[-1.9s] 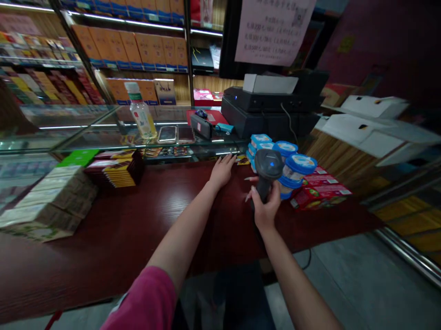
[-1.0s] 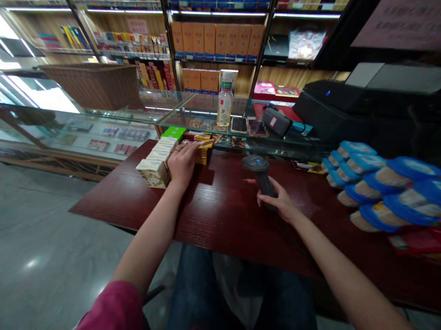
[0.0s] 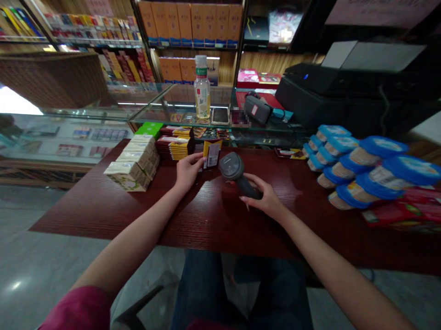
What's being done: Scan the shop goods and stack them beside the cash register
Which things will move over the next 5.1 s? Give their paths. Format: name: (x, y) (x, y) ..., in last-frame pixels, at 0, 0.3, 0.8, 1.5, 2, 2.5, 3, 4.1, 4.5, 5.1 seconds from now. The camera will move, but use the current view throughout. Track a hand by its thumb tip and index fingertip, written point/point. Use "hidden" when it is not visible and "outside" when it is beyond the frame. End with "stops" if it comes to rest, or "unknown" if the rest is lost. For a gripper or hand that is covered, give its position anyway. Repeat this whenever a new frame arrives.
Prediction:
black barcode scanner: (238, 176) (299, 182) (317, 196) (326, 193) (236, 171) (234, 172) (222, 179) (338, 196) (335, 191) (286, 180)
yellow and maroon packet: (212, 154) (253, 163) (299, 152) (293, 152) (293, 152) (293, 152) (293, 152) hidden hidden hidden
yellow and maroon packet: (174, 143) (174, 143) (174, 143) (174, 143) (181, 142) (190, 142) (203, 154) (296, 149) (299, 149) (294, 151)
yellow and maroon packet: hidden hidden hidden hidden hidden hidden (175, 144) (175, 144) (175, 144) (185, 146)
left hand: (208, 158)/(206, 154) (241, 166)/(244, 161) (291, 158)/(292, 156) (264, 168)/(279, 156) (174, 159)/(173, 138) (180, 149)/(182, 143) (199, 155)/(198, 155) (288, 154)/(289, 151) (292, 160)/(298, 150) (200, 155)/(205, 133)
right hand: (238, 199)/(239, 176) (292, 194)/(291, 183) (312, 210)/(311, 194) (323, 203)/(316, 194) (235, 187)/(229, 173) (233, 189)/(228, 177) (222, 202)/(221, 185) (337, 207)/(326, 203) (337, 207)/(323, 196) (287, 196)/(275, 182)

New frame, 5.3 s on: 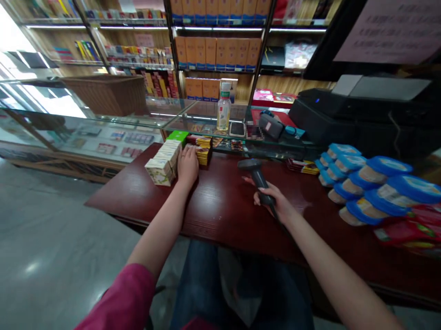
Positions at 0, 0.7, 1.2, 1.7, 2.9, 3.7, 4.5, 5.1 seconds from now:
black barcode scanner: (257, 177) (243, 180) (258, 177) (329, 204) (256, 180) (239, 183) (279, 183) (341, 200)
yellow and maroon packet: (209, 152) (220, 154) (223, 157) (301, 164) (304, 162) (304, 162) (304, 162) hidden
yellow and maroon packet: hidden hidden (197, 151) (197, 151) (197, 151) (213, 150) (231, 159) (304, 160)
left hand: (195, 156)/(197, 143) (217, 157)/(215, 157) (218, 161)/(217, 160) (289, 167)/(291, 165) (193, 162)/(196, 147) (210, 153)/(207, 153) (227, 161)/(224, 159) (296, 164)/(301, 161)
right hand: (259, 189)/(250, 180) (244, 201)/(242, 183) (258, 192)/(253, 181) (331, 214)/(321, 200) (258, 191)/(249, 182) (247, 203)/(236, 184) (283, 198)/(271, 188) (340, 204)/(324, 196)

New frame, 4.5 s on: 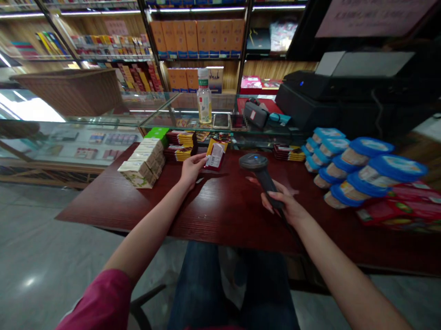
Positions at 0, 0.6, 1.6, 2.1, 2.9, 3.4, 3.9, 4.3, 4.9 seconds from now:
black barcode scanner: (262, 175) (324, 186) (243, 175) (235, 173) (237, 173) (312, 189) (316, 185) (319, 183) (218, 161)
yellow and maroon packet: (216, 154) (290, 148) (290, 147) (290, 147) (290, 147) (290, 147) hidden hidden hidden
yellow and maroon packet: (178, 151) (178, 151) (181, 150) (201, 144) (211, 156) (267, 147) (294, 145) (291, 146) (291, 146)
left hand: (210, 157)/(208, 154) (282, 152)/(287, 149) (177, 157)/(180, 145) (195, 150)/(194, 146) (206, 159)/(205, 156) (257, 151)/(261, 146) (289, 155)/(297, 148) (238, 165)/(250, 148) (180, 157)/(186, 154)
right hand: (266, 191)/(255, 181) (324, 191)/(309, 184) (247, 184)/(237, 176) (239, 189)/(229, 180) (241, 188)/(232, 179) (306, 199)/(304, 184) (310, 199)/(310, 183) (309, 198)/(313, 179) (219, 176)/(214, 165)

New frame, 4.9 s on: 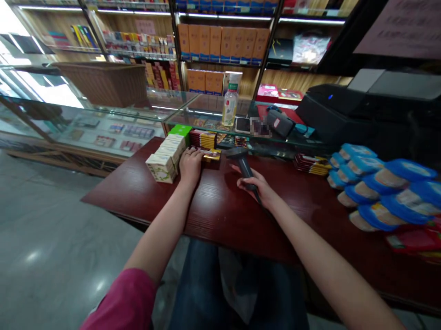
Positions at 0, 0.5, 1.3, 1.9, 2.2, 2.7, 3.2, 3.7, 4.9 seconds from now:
black barcode scanner: (243, 165) (235, 168) (297, 177) (352, 198) (351, 197) (281, 178) (243, 158) (240, 164) (348, 198)
yellow and maroon packet: (209, 154) (214, 144) (237, 153) (316, 158) (316, 158) (316, 158) (316, 158) (316, 158) hidden
yellow and maroon packet: hidden hidden (202, 151) (202, 151) (202, 151) (207, 151) (212, 151) (210, 145) (322, 154)
left hand: (202, 156)/(207, 153) (208, 151)/(207, 148) (233, 160)/(233, 156) (314, 161)/(312, 161) (311, 165)/(321, 157) (211, 154)/(216, 141) (201, 156)/(209, 150) (210, 149)/(211, 148) (310, 156)/(315, 153)
right hand: (244, 180)/(238, 168) (237, 187)/(231, 172) (293, 189)/(292, 180) (347, 204)/(339, 199) (349, 203)/(338, 196) (285, 187)/(279, 193) (242, 177)/(237, 166) (241, 185)/(236, 179) (349, 202)/(333, 198)

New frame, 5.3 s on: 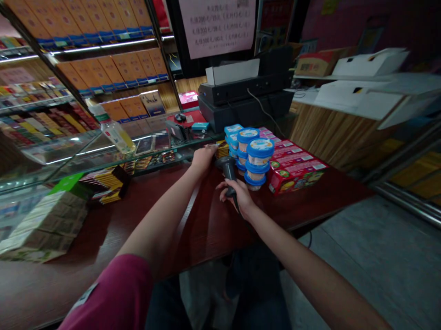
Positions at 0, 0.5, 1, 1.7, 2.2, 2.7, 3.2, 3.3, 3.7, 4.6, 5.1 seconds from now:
black barcode scanner: (228, 172) (200, 180) (139, 183) (136, 186) (134, 187) (185, 173) (223, 172) (228, 168) (226, 170) (135, 183) (120, 198)
yellow and maroon packet: (107, 194) (107, 194) (113, 194) (121, 182) (125, 183) (143, 174) (214, 146) (218, 145) stops
yellow and maroon packet: hidden hidden hidden hidden hidden (111, 195) (111, 195) (111, 195) (111, 195) (127, 190) (126, 185)
left hand: (213, 153)/(220, 148) (144, 184)/(148, 165) (108, 203)/(113, 188) (118, 185)/(122, 183) (121, 187)/(120, 191) (136, 183)/(136, 177) (202, 150)/(208, 144) (209, 150)/(214, 147) (207, 156)/(217, 142) (114, 197)/(121, 190) (115, 188)/(121, 188)
right hand: (225, 179)/(224, 181) (200, 196)/(200, 193) (137, 199)/(142, 191) (138, 197)/(147, 197) (140, 201)/(146, 197) (182, 184)/(189, 178) (219, 182)/(223, 176) (224, 178)/(227, 177) (223, 178)/(227, 179) (137, 199)/(142, 196) (116, 208)/(134, 206)

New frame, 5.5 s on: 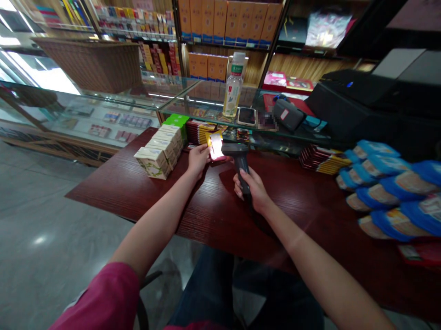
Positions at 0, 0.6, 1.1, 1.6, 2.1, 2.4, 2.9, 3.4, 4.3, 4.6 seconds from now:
black barcode scanner: (240, 159) (329, 188) (352, 202) (349, 199) (281, 172) (259, 167) (265, 166) (270, 166) (320, 176) (370, 205)
yellow and maroon packet: (217, 146) (269, 142) (328, 150) stops
yellow and maroon packet: hidden (205, 150) (205, 150) (205, 150) (205, 150) (211, 154) (225, 155) (231, 144) (264, 163) (310, 185)
left hand: (212, 147)/(213, 147) (268, 149)/(271, 143) (326, 153)/(323, 154) (304, 165)/(330, 150) (201, 151)/(203, 140) (208, 158)/(213, 151) (222, 159)/(220, 154) (223, 146)/(227, 143) (250, 166)/(254, 162) (292, 185)/(300, 182)
right hand: (240, 169)/(237, 170) (320, 197)/(320, 199) (351, 202)/(340, 202) (349, 205)/(336, 204) (284, 179)/(275, 178) (262, 172)/(256, 173) (268, 166)/(261, 170) (264, 176)/(266, 174) (303, 180)/(312, 184) (355, 210)/(360, 210)

